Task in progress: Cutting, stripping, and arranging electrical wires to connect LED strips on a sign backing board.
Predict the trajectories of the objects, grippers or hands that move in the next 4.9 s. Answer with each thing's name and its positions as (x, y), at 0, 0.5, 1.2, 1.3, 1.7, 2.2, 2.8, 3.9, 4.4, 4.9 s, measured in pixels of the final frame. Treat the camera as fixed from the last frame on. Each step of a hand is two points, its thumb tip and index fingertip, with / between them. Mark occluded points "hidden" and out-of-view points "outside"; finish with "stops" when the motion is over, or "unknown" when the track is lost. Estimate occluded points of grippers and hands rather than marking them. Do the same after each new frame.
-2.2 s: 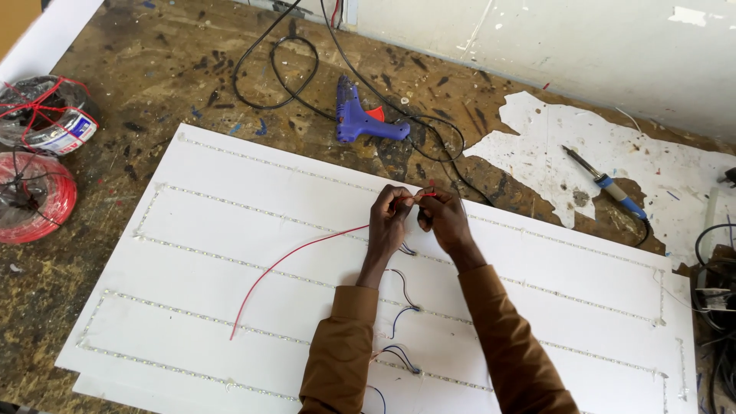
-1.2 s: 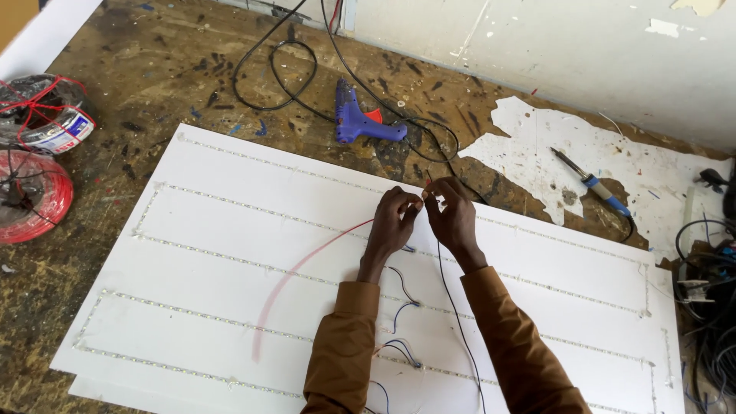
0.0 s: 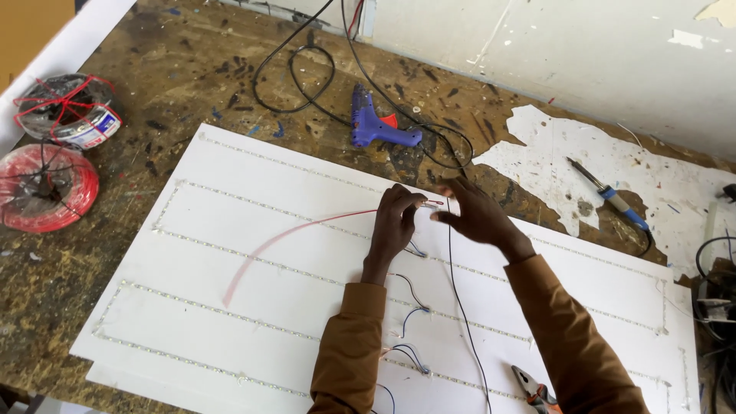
long red wire: (304, 227) (309, 224) (308, 203) (305, 196) (300, 228) (318, 248) (302, 235) (309, 238) stops
right hand: (436, 215)/(438, 188) (436, 200)/(433, 200) (427, 209)/(425, 209) (426, 206)/(426, 207) (427, 203)/(430, 205) (435, 207)/(425, 207) (430, 203)/(429, 219) (434, 208)/(429, 208) (425, 220)/(431, 204) (432, 204)/(425, 210)

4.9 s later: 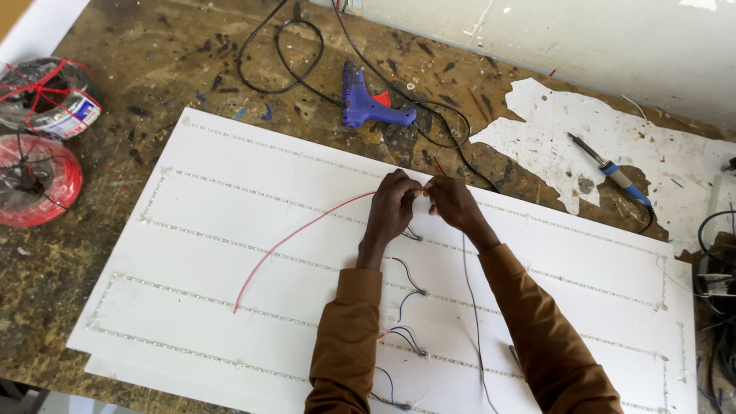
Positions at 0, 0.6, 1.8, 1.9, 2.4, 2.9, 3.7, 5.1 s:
long red wire: (308, 224) (308, 229) (305, 221) (306, 224) (313, 193) (309, 228) (325, 277) (327, 302)
left hand: (419, 189)/(423, 193) (415, 186)/(418, 191) (419, 187)/(422, 192) (416, 187)/(421, 193) (420, 188)/(424, 194) (416, 190)/(421, 195) (384, 244)/(396, 226) (382, 266)/(387, 243)
right hand: (429, 188)/(422, 194) (428, 189)/(424, 192) (433, 191)/(430, 193) (429, 193)/(426, 195) (428, 192)/(431, 199) (427, 193)/(427, 196) (417, 194)/(418, 190) (404, 213)/(405, 190)

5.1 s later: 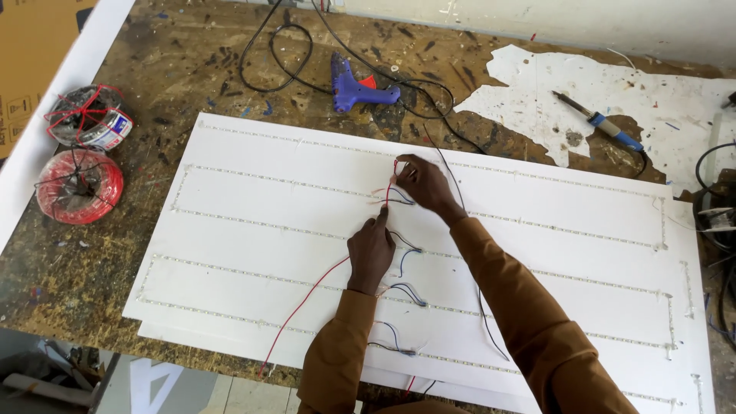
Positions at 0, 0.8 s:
right hand: (397, 180)/(397, 160) (443, 221)/(441, 215)

